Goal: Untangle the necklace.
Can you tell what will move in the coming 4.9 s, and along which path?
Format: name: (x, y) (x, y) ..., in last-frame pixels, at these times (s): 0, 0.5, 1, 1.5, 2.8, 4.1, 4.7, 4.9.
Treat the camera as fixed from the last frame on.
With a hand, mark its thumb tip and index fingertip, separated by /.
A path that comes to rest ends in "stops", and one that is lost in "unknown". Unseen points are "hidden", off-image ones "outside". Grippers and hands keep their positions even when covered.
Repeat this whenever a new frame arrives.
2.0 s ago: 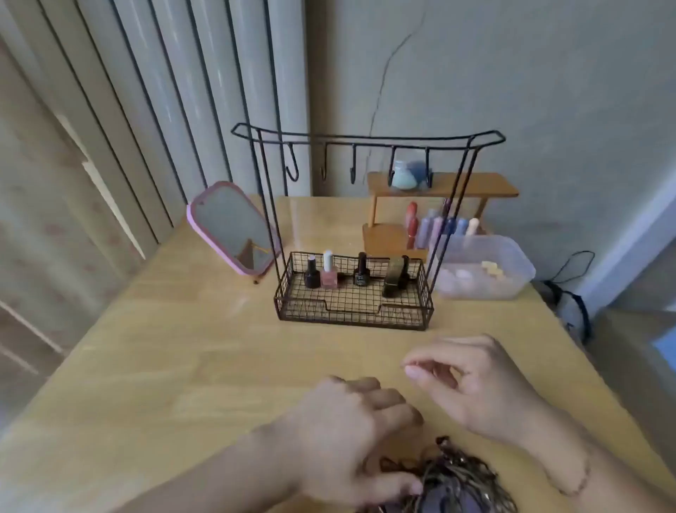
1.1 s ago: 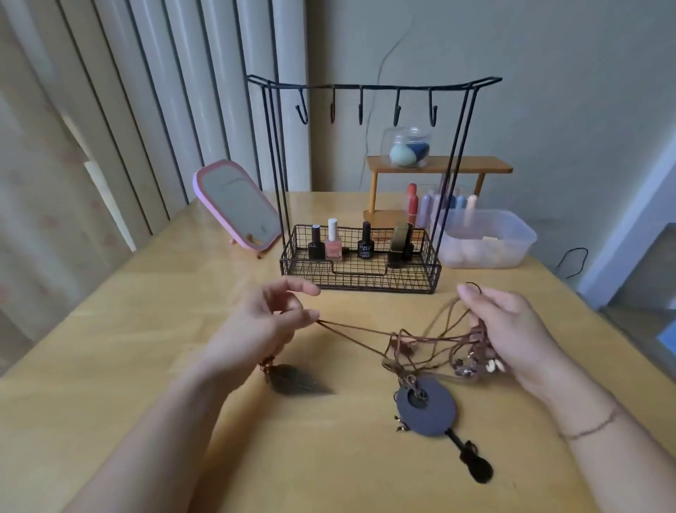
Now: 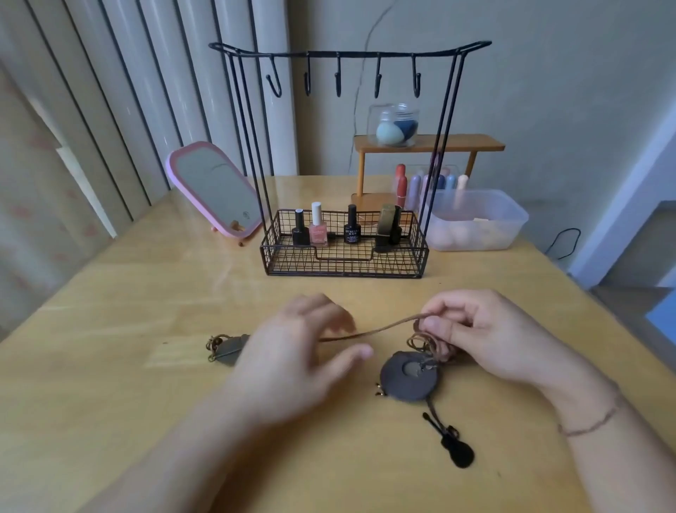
tangled bunch of cord necklaces: (420, 362) (429, 365) (467, 353) (451, 347) (380, 357) (384, 351) (373, 362) (378, 365)
black guitar pendant necklace: (454, 444) (460, 442) (459, 438) (454, 423) (439, 419) (369, 414) stops
left hand: (373, 348)/(353, 336) (395, 318)/(384, 349) (167, 218)/(207, 250) (363, 321)/(358, 283) (364, 324)/(366, 331) (387, 382)/(376, 368) (366, 321)/(376, 341) (374, 327)/(381, 325)
right hand: (418, 324)/(419, 334) (439, 294)/(412, 328) (459, 305)/(481, 329) (448, 284)/(443, 307) (455, 279)/(460, 307) (443, 317)/(436, 329) (488, 267)/(490, 255) (465, 281)/(457, 269)

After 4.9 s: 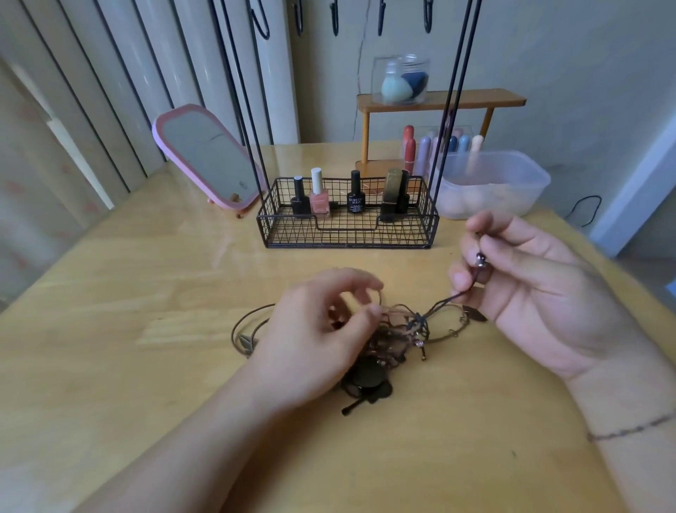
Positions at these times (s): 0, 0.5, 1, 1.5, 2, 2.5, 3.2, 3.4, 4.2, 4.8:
tangled bunch of cord necklaces: (382, 341) (364, 331) (341, 306) (319, 297) (316, 330) (360, 339) (344, 329) (338, 324) (353, 349) (358, 335)
black guitar pendant necklace: (372, 392) (372, 392) (372, 392) (371, 389) (383, 388) (427, 356) (411, 312) (441, 320) (448, 345) (414, 379)
left hand: (378, 300)/(385, 297) (370, 266)/(368, 266) (317, 239)/(323, 228) (284, 227)/(289, 216) (299, 252)/(289, 252) (406, 343)/(398, 310) (340, 264)/(342, 288) (331, 256)/(337, 284) (394, 308)/(401, 309) (378, 309)/(375, 306)
right hand: (482, 246)/(472, 233) (458, 245)/(462, 220) (354, 340)/(364, 333) (338, 415)/(333, 379) (384, 313)/(390, 337) (470, 229)/(470, 244) (414, 316)/(420, 334) (494, 250)/(478, 296) (524, 274)/(510, 308) (405, 288)/(399, 278)

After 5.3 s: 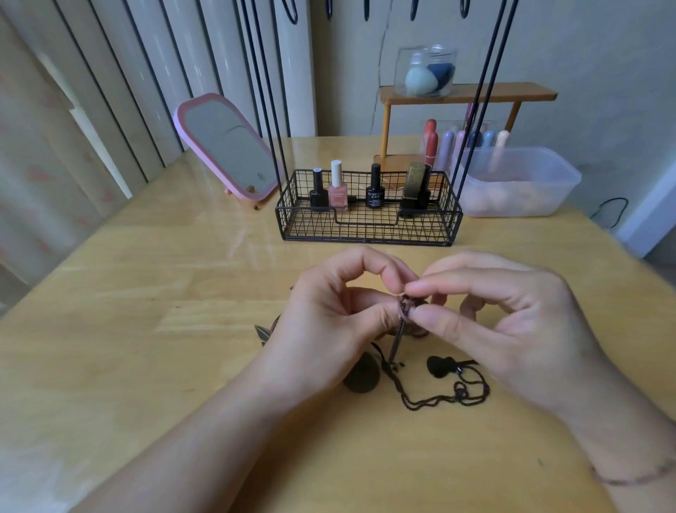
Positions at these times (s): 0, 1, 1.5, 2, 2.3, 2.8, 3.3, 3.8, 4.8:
tangled bunch of cord necklaces: (389, 333) (402, 316) (394, 323) (390, 325) (389, 335) (391, 324) (387, 326) (384, 337) (392, 329)
black guitar pendant necklace: (441, 381) (441, 379) (441, 379) (442, 380) (440, 381) (443, 365) (448, 361) (449, 364) (477, 228)
left hand: (406, 305)/(394, 294) (422, 322)/(396, 292) (412, 317)/(395, 268) (412, 322)/(406, 249) (409, 328)/(403, 281) (409, 325)/(411, 305) (422, 321)/(406, 333) (424, 327)/(403, 338) (397, 291)/(371, 317)
right hand: (416, 309)/(406, 294) (448, 271)/(441, 273) (411, 302)/(403, 290) (411, 312)/(397, 299) (414, 308)/(406, 307) (449, 262)/(446, 267) (568, 248)/(526, 211) (448, 306)/(463, 315) (520, 189)/(629, 199)

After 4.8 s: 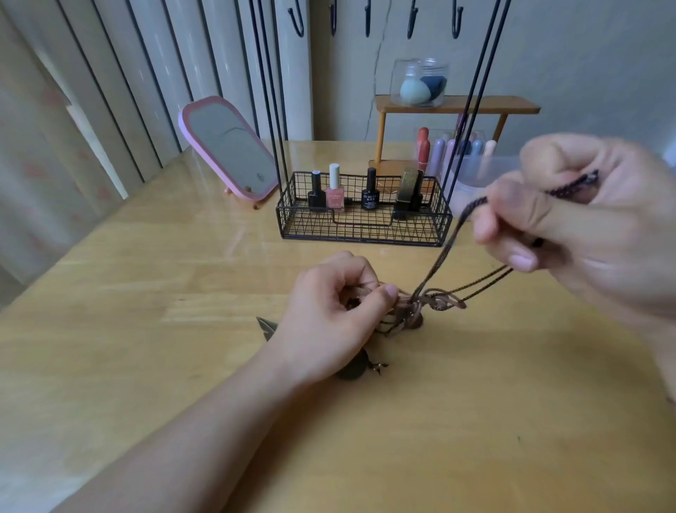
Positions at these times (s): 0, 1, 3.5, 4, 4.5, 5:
tangled bunch of cord necklaces: (389, 317) (384, 316) (390, 331) (354, 313) (341, 312) (337, 318)
black guitar pendant necklace: (465, 222) (434, 226) (497, 408) stops
left hand: (393, 284)/(369, 307) (429, 327)/(415, 309) (390, 286)/(390, 297) (329, 234)/(340, 240) (312, 221)/(318, 218) (297, 223)/(307, 227)
right hand: (500, 190)/(589, 200) (461, 170)/(535, 207) unknown

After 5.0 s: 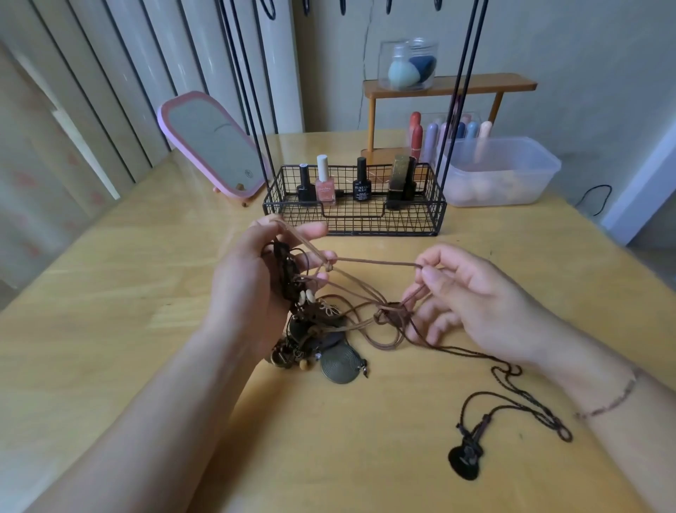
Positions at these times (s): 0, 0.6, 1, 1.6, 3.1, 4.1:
tangled bunch of cord necklaces: (325, 317) (345, 335) (346, 340) (345, 322) (347, 327) (289, 299)
black guitar pendant necklace: (488, 407) (481, 406) (476, 401) (475, 389) (470, 430) (470, 415)
left hand: (279, 220)/(289, 223) (377, 300)/(396, 252) (376, 314)/(386, 306) (370, 273)/(378, 255) (364, 280)/(382, 277) (398, 292)/(398, 306)
right hand: (419, 269)/(415, 283) (398, 320)/(399, 329) (404, 308)/(408, 320) (429, 260)/(421, 272) (379, 350)/(381, 332) (406, 305)/(400, 297)

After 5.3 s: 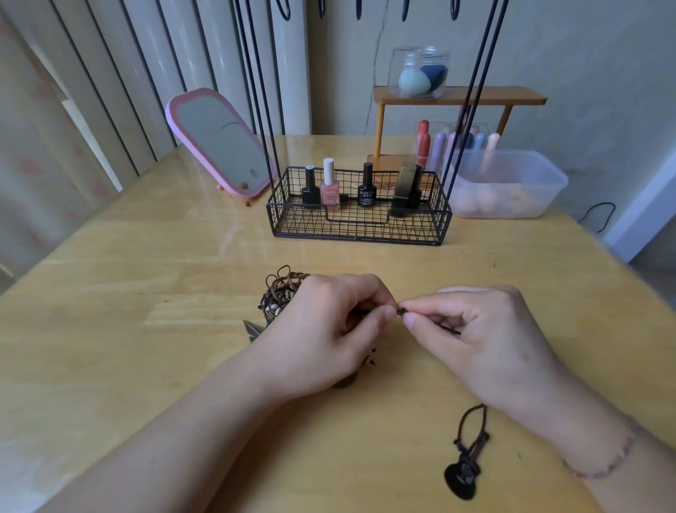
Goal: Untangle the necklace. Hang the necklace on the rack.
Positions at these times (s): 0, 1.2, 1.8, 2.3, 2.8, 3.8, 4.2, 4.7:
tangled bunch of cord necklaces: (287, 301) (328, 330) (292, 322) (249, 308) stops
black guitar pendant necklace: (470, 439) (476, 406) (483, 388) (486, 393) (482, 386) (445, 397) (447, 404) (447, 410)
left hand: (389, 308)/(390, 317) (363, 341)/(355, 260) (290, 308)/(312, 263) (423, 395)/(437, 383) (443, 382)/(439, 373) (392, 277)/(393, 295) (389, 271)/(402, 299) (391, 280)/(404, 298)
right hand: (406, 319)/(393, 307) (410, 303)/(414, 311) (578, 309)/(578, 329) (376, 292)/(370, 280) (350, 275)/(354, 284) (396, 283)/(395, 289) (404, 283)/(395, 288) (405, 278)/(398, 283)

